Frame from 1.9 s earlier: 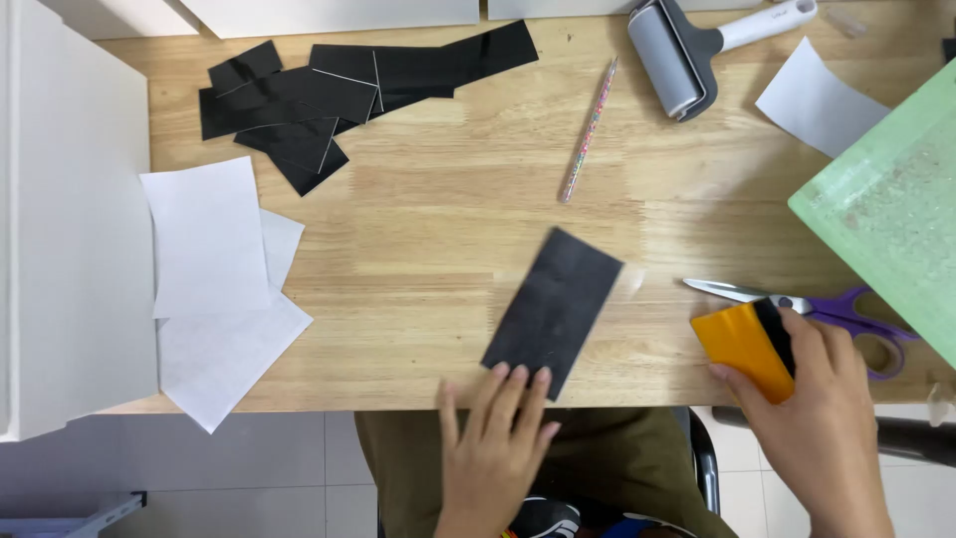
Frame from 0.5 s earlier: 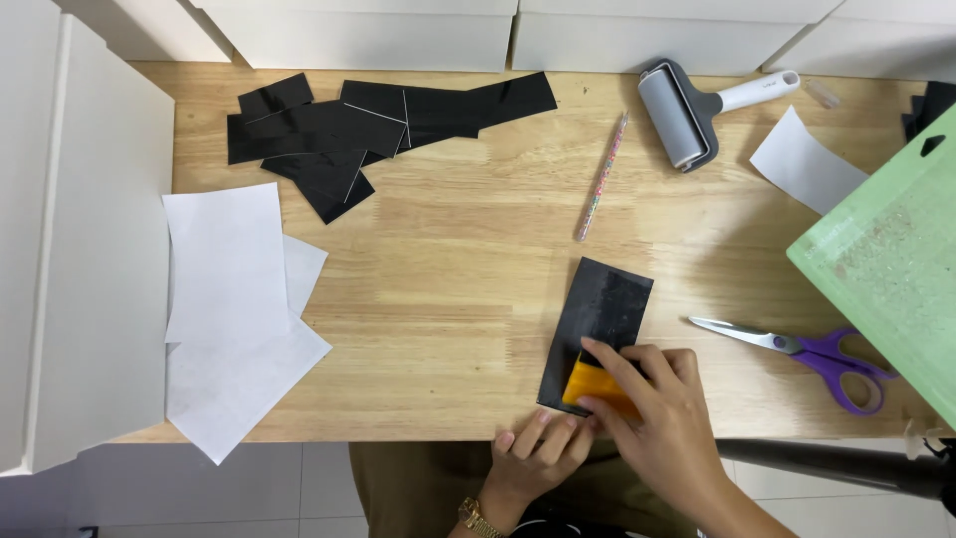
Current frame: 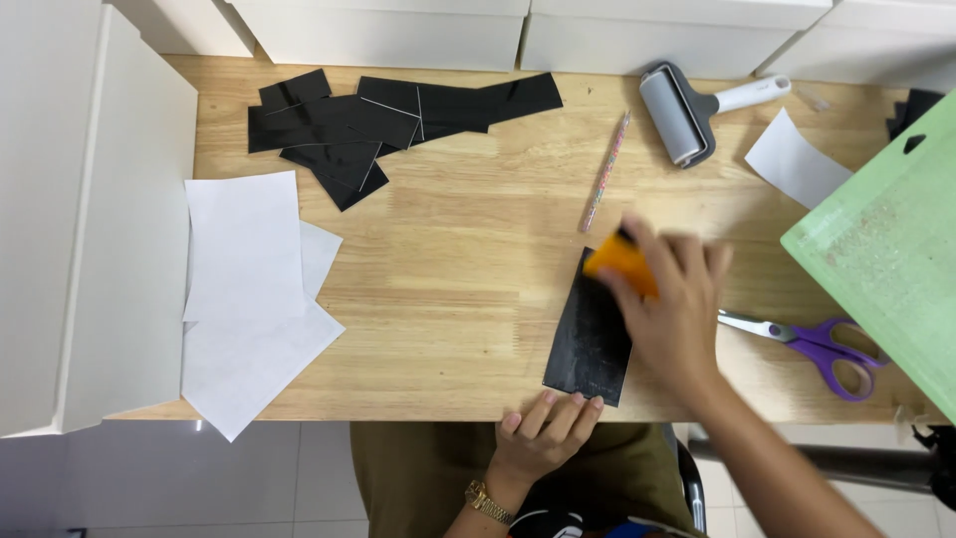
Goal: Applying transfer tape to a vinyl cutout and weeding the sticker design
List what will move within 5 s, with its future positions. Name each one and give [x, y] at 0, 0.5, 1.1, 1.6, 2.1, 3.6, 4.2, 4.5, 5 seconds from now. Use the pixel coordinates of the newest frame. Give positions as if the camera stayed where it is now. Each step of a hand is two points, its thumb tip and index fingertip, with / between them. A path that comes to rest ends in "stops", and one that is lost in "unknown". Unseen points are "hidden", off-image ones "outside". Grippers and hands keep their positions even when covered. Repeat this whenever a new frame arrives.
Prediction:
orange squeegee with black edge: [626, 265] [603, 264] [625, 248] [595, 366] [602, 385] [638, 405] [749, 381] [752, 326] [663, 335]
black vinyl sheet with white backing: [596, 327] [601, 320] [611, 336] [617, 338] stops
purple-handled scissors: [789, 333] [789, 333] [789, 333] [789, 333] [789, 333] [789, 333] [789, 333] [804, 320] [799, 294]
left hand: [591, 403]/[597, 401] [596, 407]/[595, 403] [587, 406]/[591, 405] [550, 418]/[547, 364] [528, 412]/[539, 376] [533, 397]/[539, 370] [592, 425]/[599, 375] [592, 419]/[598, 373] [591, 410]/[603, 414]
right hand: [603, 268]/[627, 218] [583, 268]/[596, 223] [607, 249]/[623, 205] [581, 380]/[576, 332] [605, 384]/[591, 384] [633, 418]/[621, 412] [719, 390]/[737, 344] [724, 336]/[749, 286] [636, 343]/[666, 294]

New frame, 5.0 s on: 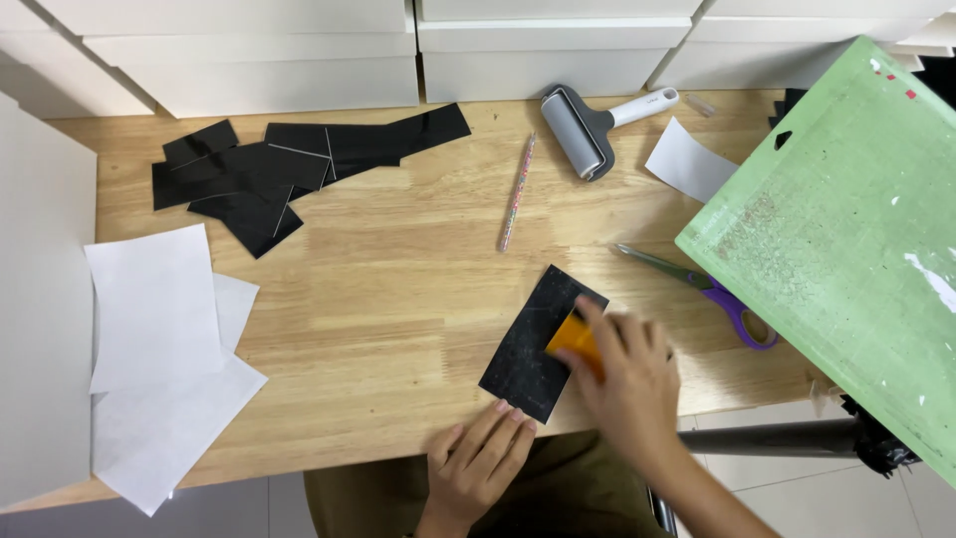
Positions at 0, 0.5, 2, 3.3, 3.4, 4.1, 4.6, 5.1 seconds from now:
orange squeegee with black edge: [583, 341] [537, 355] [576, 264] [516, 352] [516, 360] [652, 347] [666, 349] [690, 345]
left hand: [520, 424]/[532, 427] [521, 430]/[530, 427] [518, 434]/[532, 429] [494, 424]/[470, 380] [487, 424]/[470, 385] [530, 443]/[511, 401] [562, 441]/[559, 431] [571, 396]/[561, 355]
right hand: [559, 351]/[579, 301] [522, 367]/[529, 308] [555, 275]/[577, 225] [499, 365]/[483, 334] [498, 368]/[483, 343] [625, 370]/[629, 319] [658, 365]/[659, 338] [655, 407]/[649, 401]

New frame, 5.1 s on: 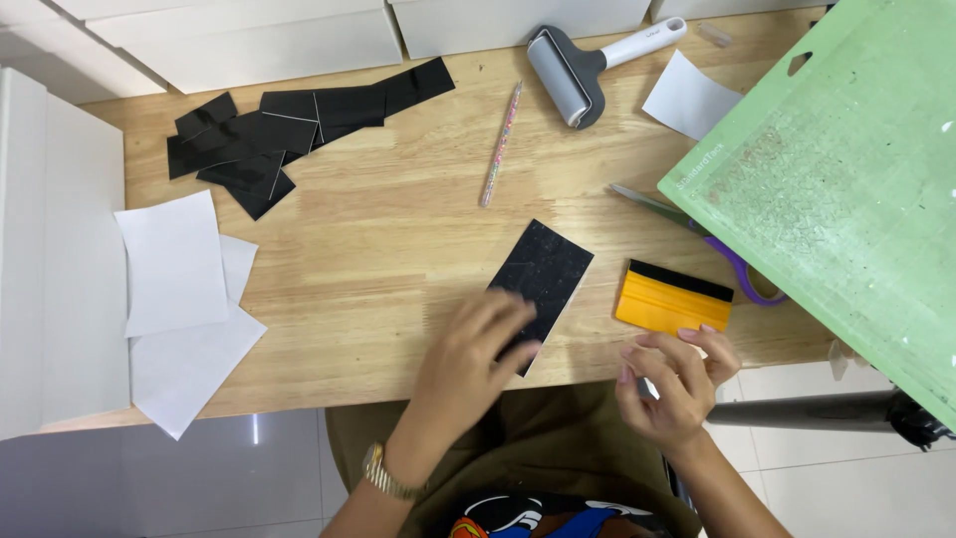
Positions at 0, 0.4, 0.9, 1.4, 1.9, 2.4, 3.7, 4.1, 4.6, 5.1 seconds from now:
black vinyl sheet with white backing: [529, 296] [529, 296] [529, 296] [529, 296] [529, 296] [530, 299] [532, 302] [526, 315] [524, 416] [469, 455]
left hand: [537, 347]/[532, 308] [522, 215]/[532, 209] [530, 209]/[528, 220] [534, 230]/[534, 214] [532, 229]/[545, 211] [541, 237]/[542, 229] [514, 214]/[523, 236] [471, 235]/[486, 270] [435, 502]/[308, 462] [403, 483]/[424, 500]
right hand: [631, 362]/[626, 357] [617, 350]/[625, 336] [613, 349]/[628, 342] [615, 345]/[627, 338] [614, 348]/[625, 339] [615, 350]/[626, 341] [616, 352]/[625, 344] [610, 349]/[647, 318] [580, 456]/[559, 423] outside/[537, 456]

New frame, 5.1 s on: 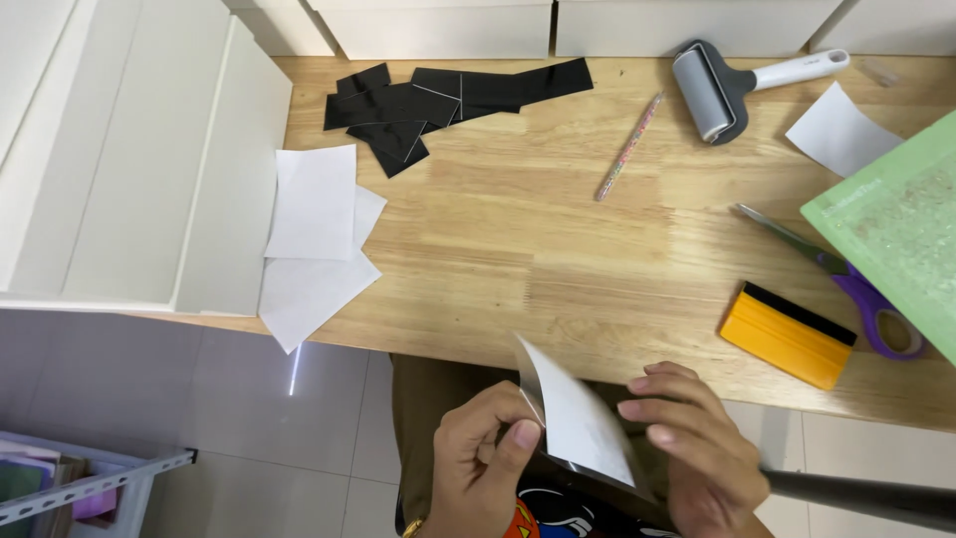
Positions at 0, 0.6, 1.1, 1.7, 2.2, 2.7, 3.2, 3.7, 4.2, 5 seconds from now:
black vinyl sheet with white backing: [577, 420] [543, 382] [567, 373] [578, 345] [584, 334] [574, 330] [554, 335] [576, 339] [582, 357] [566, 373]
left hand: [533, 420]/[539, 445] [570, 464]/[579, 460] [553, 441]/[557, 455] [560, 429]/[575, 413] [561, 432]/[574, 413] [557, 420]/[567, 412] [559, 410]/[560, 420] [580, 417]/[587, 408] [587, 434]/[592, 405] [566, 408]/[574, 402]
right hand: outside/[650, 434] [602, 470]/[600, 459] [628, 441]/[622, 443] [565, 461]/[598, 415] [592, 424]/[603, 405] [596, 403]/[600, 409] [587, 414]/[584, 418] [584, 409]/[591, 406] [576, 410]/[582, 412] [580, 419]/[584, 399]

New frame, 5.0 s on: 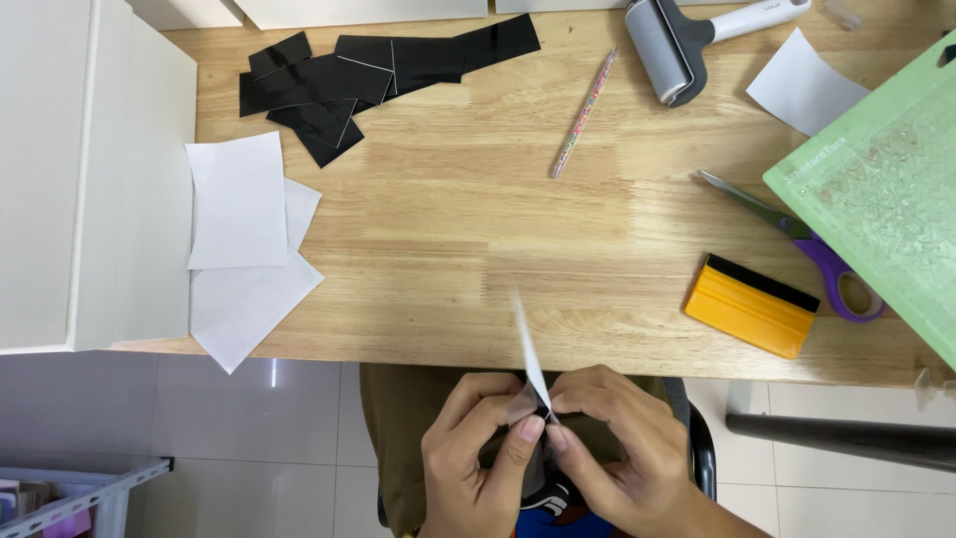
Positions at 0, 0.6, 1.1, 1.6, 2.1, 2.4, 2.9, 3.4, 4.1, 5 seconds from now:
black vinyl sheet with white backing: [533, 374] [518, 387] [517, 386] [518, 384] [530, 372] [573, 358] [558, 377] [562, 379] [565, 420] [564, 375]
left hand: [534, 416]/[543, 405] [541, 421]/[545, 412] [540, 425]/[547, 413] [537, 430]/[545, 419] [533, 425]/[541, 428] [555, 433]/[562, 407] [528, 420]/[546, 404] [530, 416]/[545, 403] [525, 438]/[544, 459] [536, 431]/[539, 440]
right hand: [548, 429]/[552, 405] [548, 428]/[545, 406] [558, 426]/[548, 412] [559, 430]/[547, 418] [558, 427]/[550, 416] [546, 424]/[562, 412] [538, 427]/[540, 428] [558, 430]/[563, 417] [576, 456]/[574, 457] [563, 454]/[555, 456]

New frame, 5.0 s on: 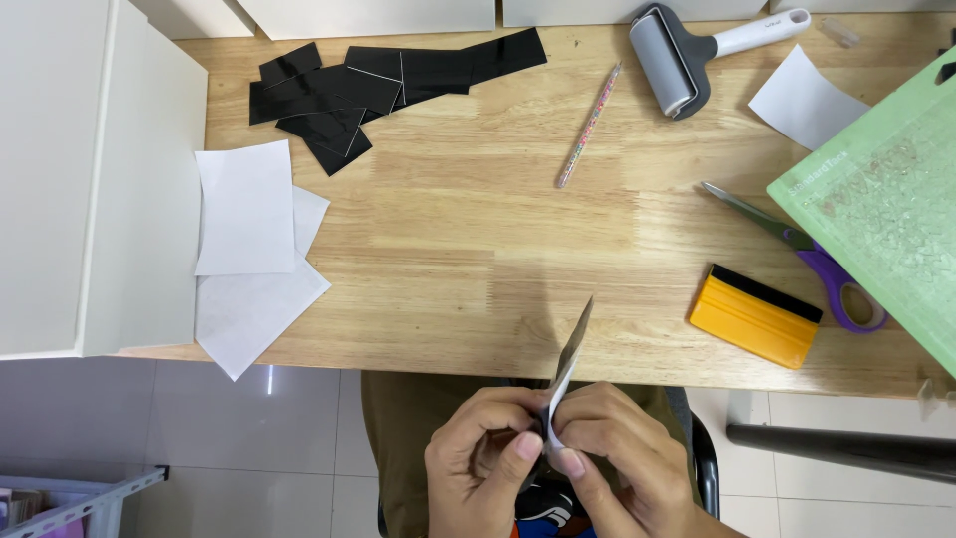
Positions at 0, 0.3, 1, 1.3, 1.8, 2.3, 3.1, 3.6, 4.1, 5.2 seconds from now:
black vinyl sheet with white backing: [563, 377] [567, 358] [568, 395] [565, 383] [563, 359] [557, 362] [555, 370] [557, 376] [557, 379] [564, 392]
left hand: [535, 432]/[539, 442] [550, 434]/[546, 448] [518, 438]/[530, 396] [545, 427]/[539, 418] [546, 423]/[539, 428] [529, 414]/[519, 415] [521, 407]/[516, 411] [526, 411]/[520, 402] [523, 415]/[522, 371] [516, 421]/[530, 375]
right hand: [562, 453]/[554, 456] [562, 459]/[564, 422] [629, 435]/[625, 444] [601, 450]/[610, 457] [570, 443]/[571, 381] [589, 399]/[580, 401] [620, 376]/[611, 382] [626, 366]/[618, 366] [628, 363]/[618, 364] [639, 356]/[628, 356]

